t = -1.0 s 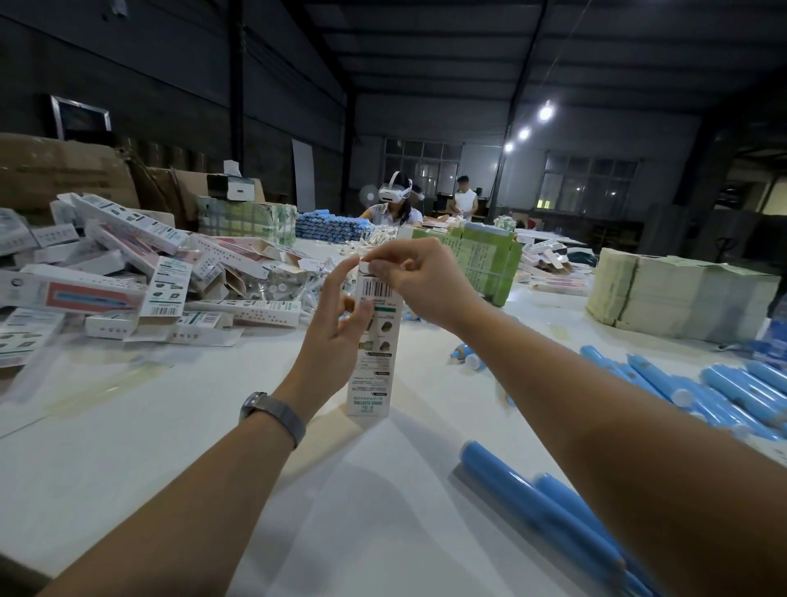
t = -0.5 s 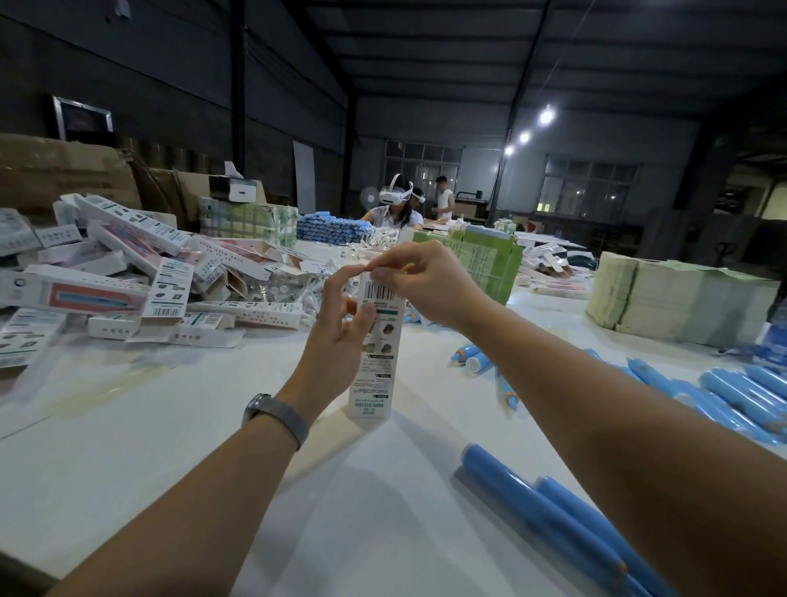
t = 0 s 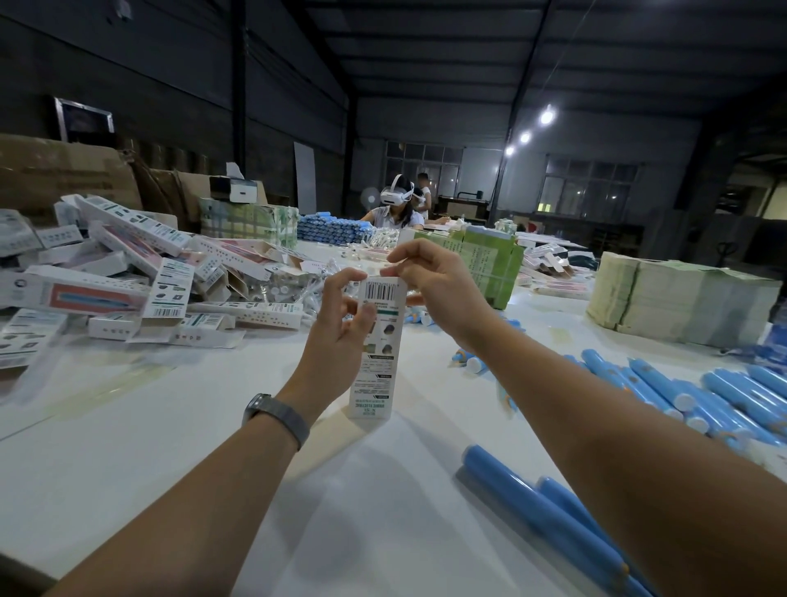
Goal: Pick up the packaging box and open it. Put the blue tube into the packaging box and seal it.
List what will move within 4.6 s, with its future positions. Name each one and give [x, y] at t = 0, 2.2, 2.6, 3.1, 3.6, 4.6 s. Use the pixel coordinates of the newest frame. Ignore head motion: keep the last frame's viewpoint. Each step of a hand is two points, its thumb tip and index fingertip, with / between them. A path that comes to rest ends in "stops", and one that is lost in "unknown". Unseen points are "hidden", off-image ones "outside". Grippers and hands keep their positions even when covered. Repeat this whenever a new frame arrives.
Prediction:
white printed packaging box: [202, 331] [202, 331] [202, 331] [161, 327] [288, 366] [346, 330]

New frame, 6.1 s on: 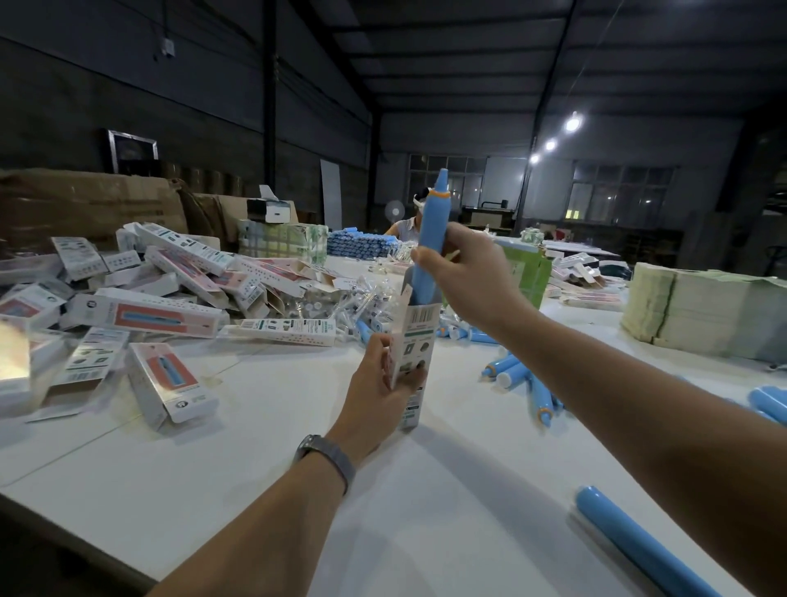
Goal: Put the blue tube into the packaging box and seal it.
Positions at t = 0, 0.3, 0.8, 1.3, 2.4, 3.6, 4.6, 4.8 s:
white printed packaging box: [413, 357] [414, 355] [405, 355] [343, 327] [358, 327] [378, 334] [393, 349] [388, 354]
blue tube with orange ring: [432, 240] [422, 244] [409, 287] hidden hidden hidden hidden hidden
brush head in clear wrapper: hidden hidden hidden [391, 339] [414, 280] [394, 279] hidden hidden
left hand: [422, 369]/[404, 354] [421, 372]/[405, 353] [416, 368]/[400, 350] [358, 342]/[337, 335] [371, 346]/[353, 340] [384, 352]/[367, 340] [381, 325]/[374, 294] [375, 328]/[377, 288]
right hand: [413, 244]/[419, 245] [408, 251]/[431, 164] [406, 259]/[400, 257] [397, 347]/[387, 328] [429, 264]/[419, 277] [396, 274]/[392, 264] [393, 290]/[385, 283] [385, 291]/[394, 285]

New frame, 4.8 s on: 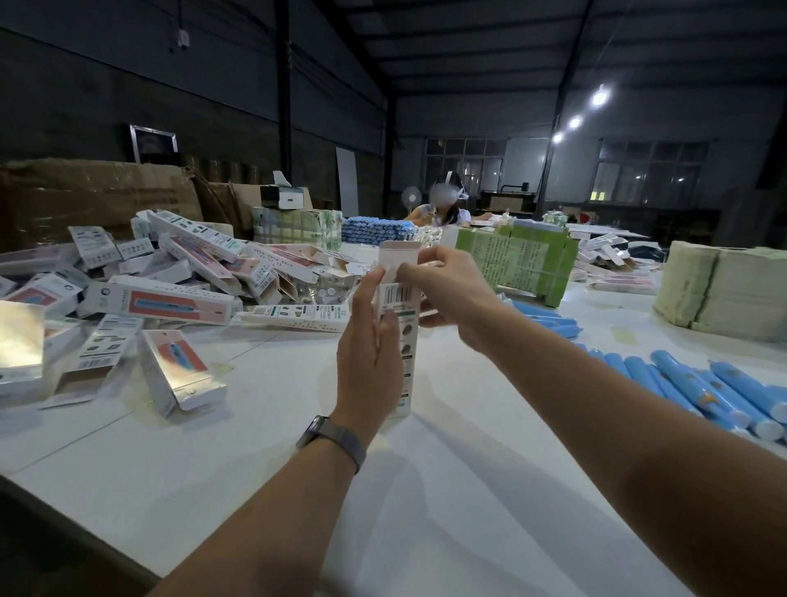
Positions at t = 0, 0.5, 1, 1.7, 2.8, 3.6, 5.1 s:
white printed packaging box: [397, 337] [399, 341] [397, 343] [398, 346] [394, 344] [395, 346] outside
left hand: [385, 311]/[386, 267] [388, 302]/[392, 277] stops
right hand: [396, 270]/[406, 265] [417, 267]/[417, 246] [406, 272]/[406, 263] [392, 282]/[392, 281] [390, 262]/[382, 265] [427, 263]/[425, 263] [650, 255]/[680, 212]

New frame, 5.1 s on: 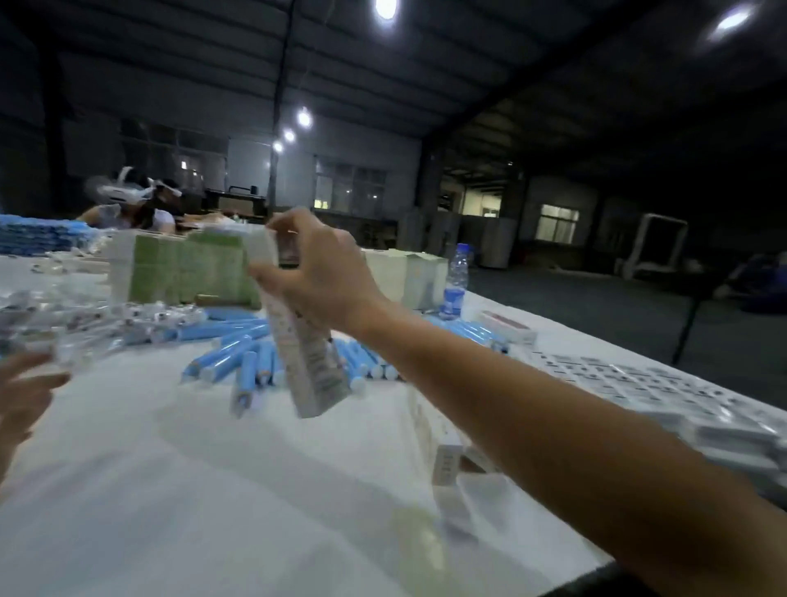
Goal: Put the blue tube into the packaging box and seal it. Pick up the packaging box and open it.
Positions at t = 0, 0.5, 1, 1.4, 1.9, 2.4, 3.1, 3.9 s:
white printed packaging box: [299, 332] [551, 388] [551, 388] hidden hidden hidden hidden hidden
blue tube with orange ring: [246, 378] [246, 378] [246, 378] [246, 378] [246, 378] [246, 378] [246, 378] [233, 353]
right hand: [249, 265]/[271, 231] [554, 367]/[559, 367] [235, 377]/[239, 357] [48, 450]/[69, 417] [49, 452]/[69, 430] [51, 450]/[76, 422] [115, 425]/[94, 402] [226, 351]/[226, 354]

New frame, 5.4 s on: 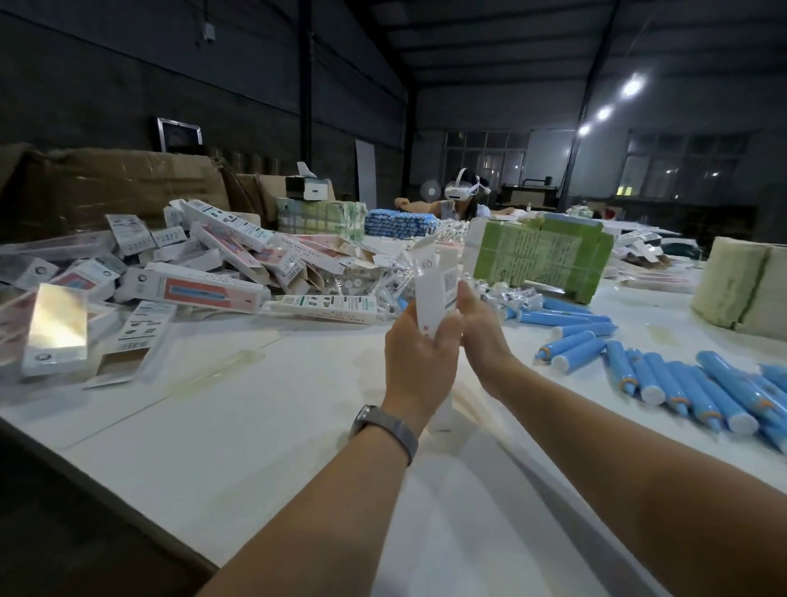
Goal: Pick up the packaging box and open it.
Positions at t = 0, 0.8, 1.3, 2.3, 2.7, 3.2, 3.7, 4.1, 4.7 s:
white printed packaging box: [437, 322] [436, 312] [444, 320] [485, 312] [482, 310] [475, 332] [484, 336] [485, 338] [484, 346]
brush head in clear wrapper: hidden [447, 317] [481, 279] [484, 247] hidden hidden hidden hidden hidden
left hand: [458, 313]/[460, 308] [458, 318]/[445, 310] [458, 316]/[436, 311] [471, 319]/[460, 308] [470, 319]/[460, 307] [462, 318]/[455, 284] [450, 296]/[466, 271] [450, 297]/[468, 273] [451, 298]/[456, 256]
right hand: [456, 285]/[432, 297] [439, 335]/[437, 331] [499, 257]/[492, 266] [484, 246]/[490, 249] [478, 259]/[481, 284] [464, 270]/[488, 248] [456, 278]/[493, 265] [457, 279]/[485, 281] [455, 285]/[464, 274]

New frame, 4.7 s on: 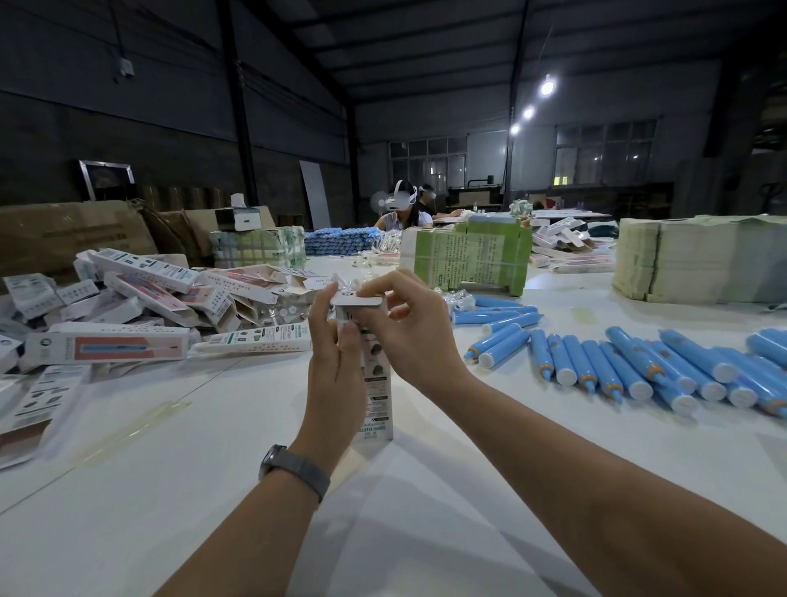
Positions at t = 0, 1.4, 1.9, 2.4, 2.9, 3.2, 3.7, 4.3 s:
left hand: [348, 320]/[343, 279] [335, 306]/[350, 295] [340, 310]/[345, 281] [346, 310]/[351, 275] [347, 311]/[349, 275] [347, 312]/[349, 281] [342, 315]/[344, 280] [341, 313]/[347, 298]
right hand: [351, 307]/[356, 295] [348, 302]/[350, 300] [348, 297]/[341, 298] [346, 284]/[342, 288] [340, 286]/[339, 295] [345, 286]/[342, 296] [343, 289]/[342, 296] [373, 278]/[354, 283]

